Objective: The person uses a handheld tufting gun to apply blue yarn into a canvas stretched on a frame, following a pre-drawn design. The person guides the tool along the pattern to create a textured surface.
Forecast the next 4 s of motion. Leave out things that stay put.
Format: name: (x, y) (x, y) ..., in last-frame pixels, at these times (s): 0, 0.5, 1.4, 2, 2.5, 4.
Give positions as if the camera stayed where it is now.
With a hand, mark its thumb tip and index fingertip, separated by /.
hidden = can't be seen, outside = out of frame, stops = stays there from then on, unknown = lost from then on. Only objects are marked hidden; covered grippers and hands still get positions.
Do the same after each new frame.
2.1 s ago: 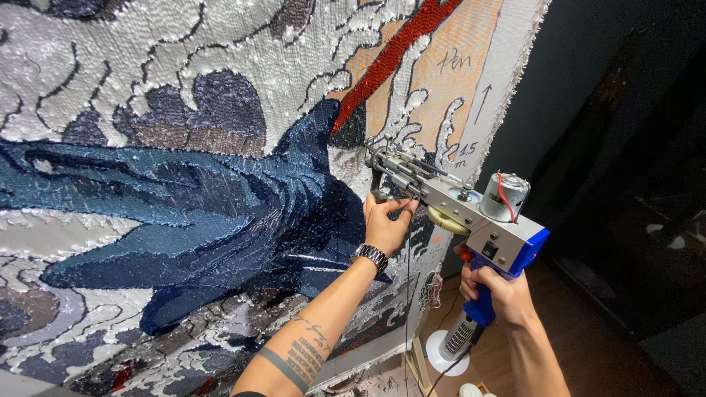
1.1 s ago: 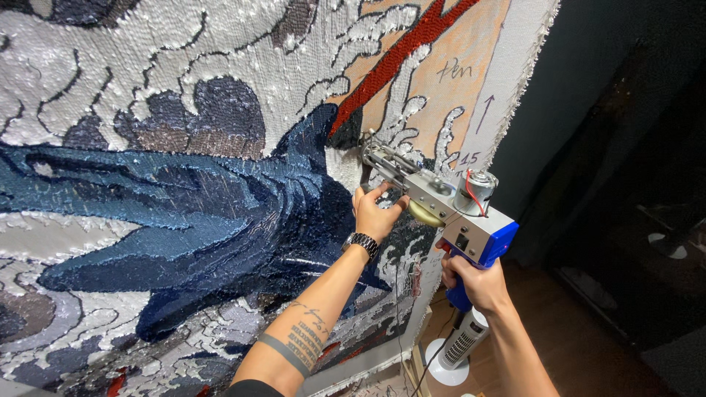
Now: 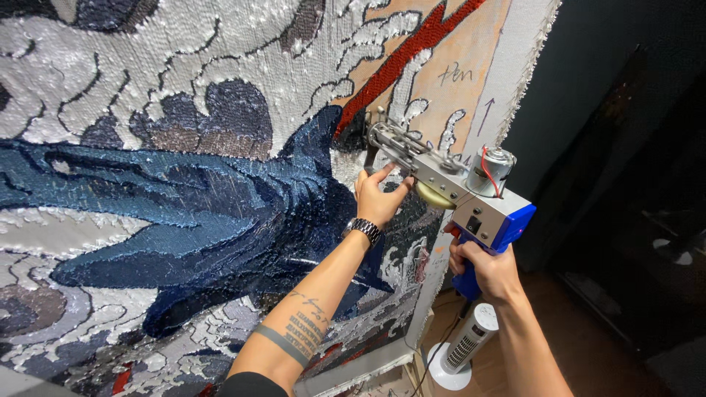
blue and silver tufting gun: (461, 196) (466, 186) (493, 211) (479, 228) stops
left hand: (412, 183)/(392, 166) (413, 173)/(394, 155) (433, 184)/(426, 176) (426, 210)/(420, 206) (423, 212)/(417, 208) (423, 221)/(418, 219)
right hand: (455, 251)/(447, 234) (460, 245)/(450, 225) (490, 274)/(486, 272) (485, 286)/(468, 263) stops

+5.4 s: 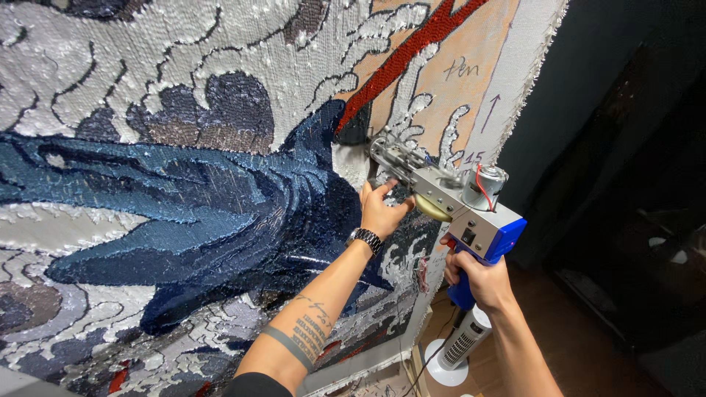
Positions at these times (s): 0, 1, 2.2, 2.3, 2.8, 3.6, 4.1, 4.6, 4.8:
blue and silver tufting gun: (455, 210) (467, 187) (489, 198) (500, 205) (501, 223) (475, 220) (456, 204) (456, 200) (457, 195)
left hand: (418, 203)/(396, 184) (422, 182)/(399, 162) (431, 178)/(425, 172) (437, 181)/(430, 174) (439, 201)/(436, 196) (425, 208)/(421, 206) (412, 195)/(404, 190) (417, 192)/(398, 176) (418, 192)/(397, 172)
right hand: (449, 259)/(447, 260) (460, 246)/(452, 229) (491, 261)/(479, 243) (499, 272)/(485, 253) (505, 287)/(486, 257) (482, 281)/(466, 260) (453, 254)/(444, 239) stops

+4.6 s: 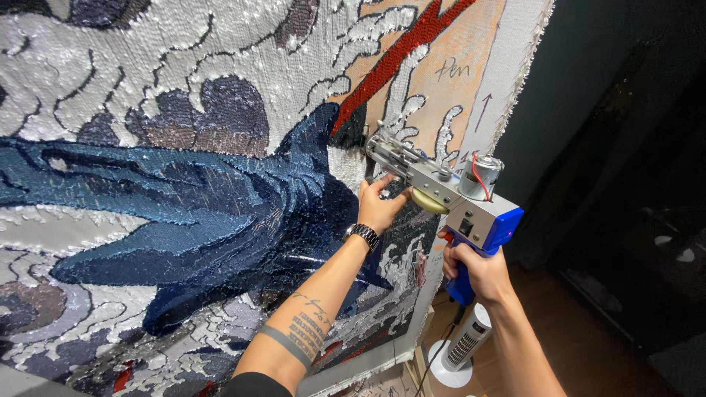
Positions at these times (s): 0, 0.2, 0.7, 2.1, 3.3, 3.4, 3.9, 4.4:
blue and silver tufting gun: (450, 201) (451, 196) (460, 187) (485, 196) (525, 252) (531, 267) (513, 321) (509, 320)
left hand: (413, 194)/(394, 178) (413, 193)/(393, 174) (418, 183)/(395, 165) (433, 180)/(421, 170) (433, 221)/(440, 221) (435, 230)/(438, 233) (414, 292)/(418, 285) (407, 303)/(407, 300)
right hand: (448, 254)/(438, 239) (449, 250)/(438, 234) (457, 243)/(445, 226) (486, 261)/(473, 241) (526, 327)/(504, 290) (528, 342)/(505, 304) (505, 375)/(511, 385) (508, 368)/(525, 375)

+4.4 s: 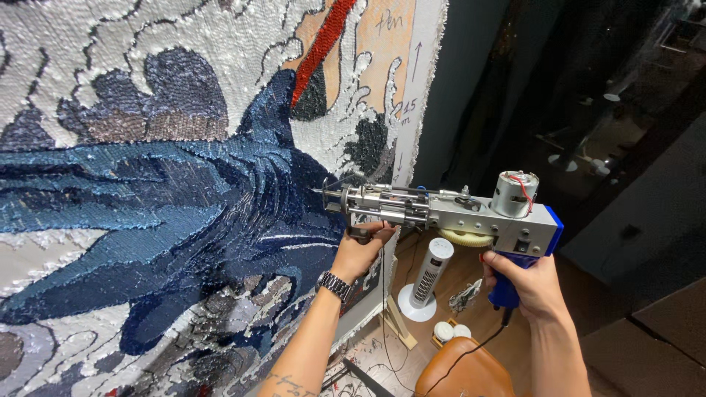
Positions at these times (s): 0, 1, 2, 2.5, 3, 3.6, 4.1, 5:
blue and silver tufting gun: (475, 222) (437, 219) (437, 222) (432, 211) (433, 216) (436, 227) (439, 227) (431, 161)
left hand: (393, 234)/(391, 233) (348, 238)/(356, 233) (354, 236)/(357, 236) (353, 227)/(357, 222) (358, 232)/(356, 226) (360, 240)/(359, 238) (363, 240)/(360, 236) (355, 163)/(340, 179)
right hand: (482, 257)/(494, 257) (460, 258)/(457, 257) (442, 255)/(445, 246) (438, 240)/(438, 233) (444, 248)/(445, 246) (447, 260)/(448, 259) (451, 260)/(453, 261) (432, 191)/(431, 202)

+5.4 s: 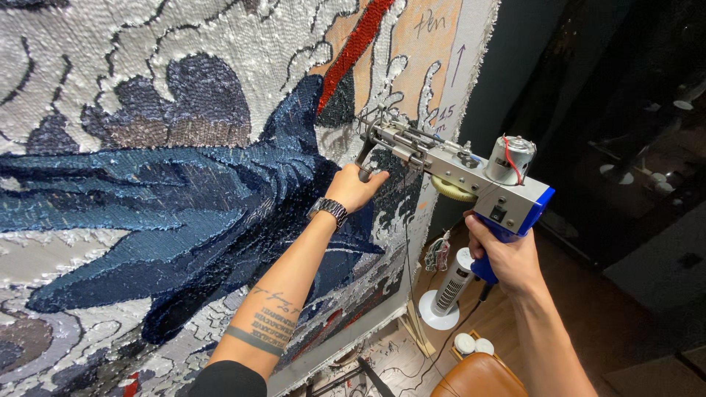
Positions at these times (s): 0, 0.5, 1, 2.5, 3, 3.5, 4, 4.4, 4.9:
blue and silver tufting gun: (469, 181) (459, 175) (440, 166) (444, 150) (447, 142) (449, 137) (474, 154) (501, 165) (485, 195)
left hand: (384, 176)/(369, 192) (378, 173)/(366, 186) (353, 168)/(342, 181) (342, 148)/(335, 154) (342, 138)/(335, 145) (348, 128)/(331, 129) (415, 145)/(399, 134) (426, 150)/(418, 147) (421, 190)/(416, 189)
right hand: (468, 216)/(467, 227) (457, 207)/(455, 216) (438, 198)/(436, 200) (437, 185)/(442, 194) (442, 179)/(443, 186) (446, 177)/(445, 178) (466, 188)/(460, 189) (492, 205)/(485, 203) (485, 235)/(482, 230)

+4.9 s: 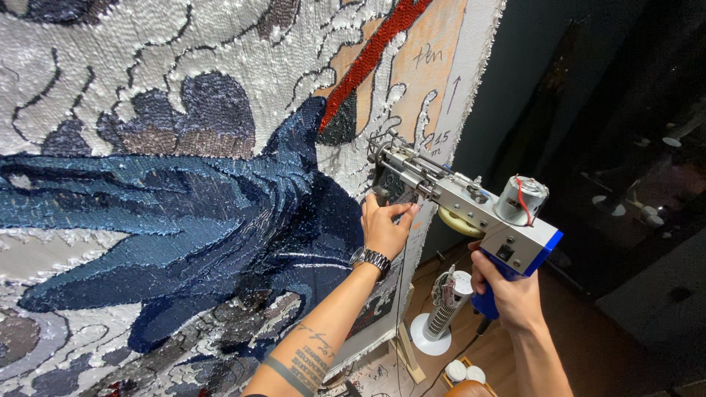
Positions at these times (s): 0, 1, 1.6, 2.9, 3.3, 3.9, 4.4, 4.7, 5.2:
blue and silver tufting gun: (475, 215) (460, 197) (469, 206) (453, 191) (440, 186) (438, 186) (443, 175) (444, 172) (448, 158)
left hand: (416, 207)/(411, 207) (400, 210)/(396, 209) (407, 211)/(401, 209) (399, 203)/(394, 201) (387, 195)/(382, 194) (399, 193)/(371, 172) (406, 186)/(375, 162) (404, 181)/(373, 158) (406, 165)/(371, 145)
right hand: (474, 253)/(472, 248) (458, 236)/(454, 234) (466, 238)/(462, 237) (453, 223)/(450, 229) (436, 218)/(436, 225) (433, 218)/(434, 229) (439, 209)/(438, 213) (440, 208)/(439, 210) (445, 197)/(444, 199)

